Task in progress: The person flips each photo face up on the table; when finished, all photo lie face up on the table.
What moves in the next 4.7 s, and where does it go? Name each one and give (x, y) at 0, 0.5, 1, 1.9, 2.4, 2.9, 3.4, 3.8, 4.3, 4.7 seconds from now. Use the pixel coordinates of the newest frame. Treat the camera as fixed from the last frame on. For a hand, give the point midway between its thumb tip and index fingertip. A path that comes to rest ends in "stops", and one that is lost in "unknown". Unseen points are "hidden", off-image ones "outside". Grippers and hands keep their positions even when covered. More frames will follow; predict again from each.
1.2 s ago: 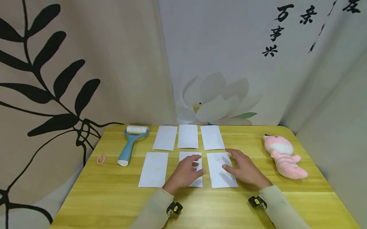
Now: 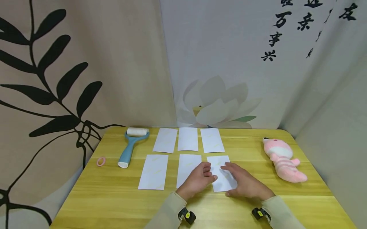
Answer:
left hand: (211, 170) (211, 170) (207, 168) (212, 166) (217, 163) (214, 166) (205, 164) (204, 165) (205, 167) (206, 168)
right hand: (220, 180) (220, 179) (220, 179) (215, 174) (217, 161) (221, 162) (224, 160) (226, 163) (227, 166) (228, 167)

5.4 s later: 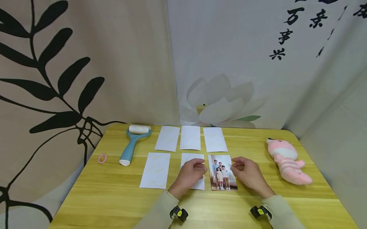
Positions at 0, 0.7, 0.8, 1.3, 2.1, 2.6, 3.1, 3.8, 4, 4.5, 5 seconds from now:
left hand: (203, 165) (183, 160) (182, 160) (179, 159) (179, 162) (181, 164) (181, 158) (194, 160) (197, 162) (186, 157) (177, 158)
right hand: (228, 164) (205, 162) (201, 163) (192, 171) (190, 176) (189, 174) (186, 164) (190, 156) (192, 157) (196, 156) (196, 156)

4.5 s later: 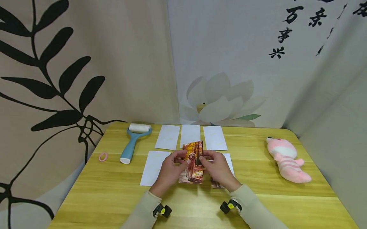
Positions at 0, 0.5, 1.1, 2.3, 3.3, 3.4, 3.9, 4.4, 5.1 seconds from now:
left hand: (185, 156) (177, 157) (177, 160) (176, 163) (153, 159) (151, 159) (145, 158) (145, 159) (144, 162)
right hand: (195, 154) (196, 155) (197, 156) (196, 163) (172, 161) (169, 161) (157, 168) (155, 177) (156, 178)

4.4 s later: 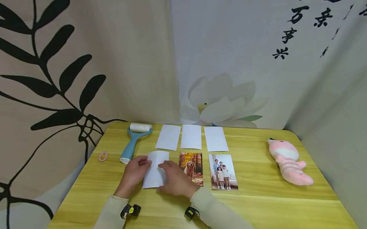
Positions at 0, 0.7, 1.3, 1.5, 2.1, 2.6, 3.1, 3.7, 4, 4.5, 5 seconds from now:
family group photo: (155, 169) (155, 169) (155, 166) (159, 164) (163, 163) (170, 163) (166, 163) (163, 164) (162, 164) (160, 166) (158, 170)
left hand: (146, 159) (145, 163) (147, 156) (150, 154) (163, 154) (171, 159) (157, 154) (151, 159) (148, 160) (146, 162) (145, 164)
right hand: (155, 177) (157, 178) (155, 170) (158, 163) (163, 154) (171, 153) (174, 153) (172, 154) (172, 155) (168, 161) (166, 164)

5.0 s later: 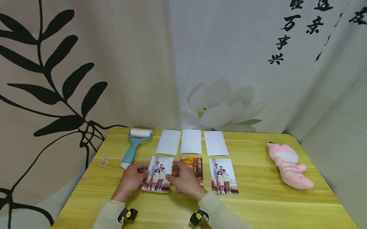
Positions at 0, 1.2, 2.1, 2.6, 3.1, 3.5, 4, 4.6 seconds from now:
left hand: (145, 169) (158, 161) (195, 149) (204, 145) (205, 145) (203, 145) (207, 143) (210, 142)
right hand: (166, 169) (173, 166) (208, 147) (216, 147) (216, 148) (215, 148) (215, 146) (212, 139)

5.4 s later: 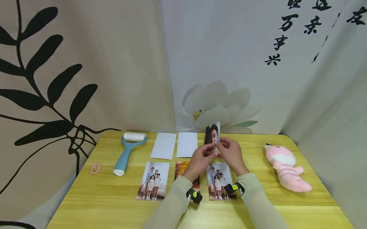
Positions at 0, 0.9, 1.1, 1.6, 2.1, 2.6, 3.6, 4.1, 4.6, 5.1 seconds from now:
portrait photo of a man: (213, 139) (211, 145) (211, 146) (211, 145) (212, 141) (212, 142) stops
left hand: (214, 147) (196, 147) (196, 150) (197, 148) (198, 146) (199, 148) (200, 147) (197, 147) (181, 146) (175, 145)
right hand: (214, 140) (217, 146) (216, 147) (218, 148) (219, 145) (218, 146) (216, 149) (215, 148) (202, 147) (188, 148)

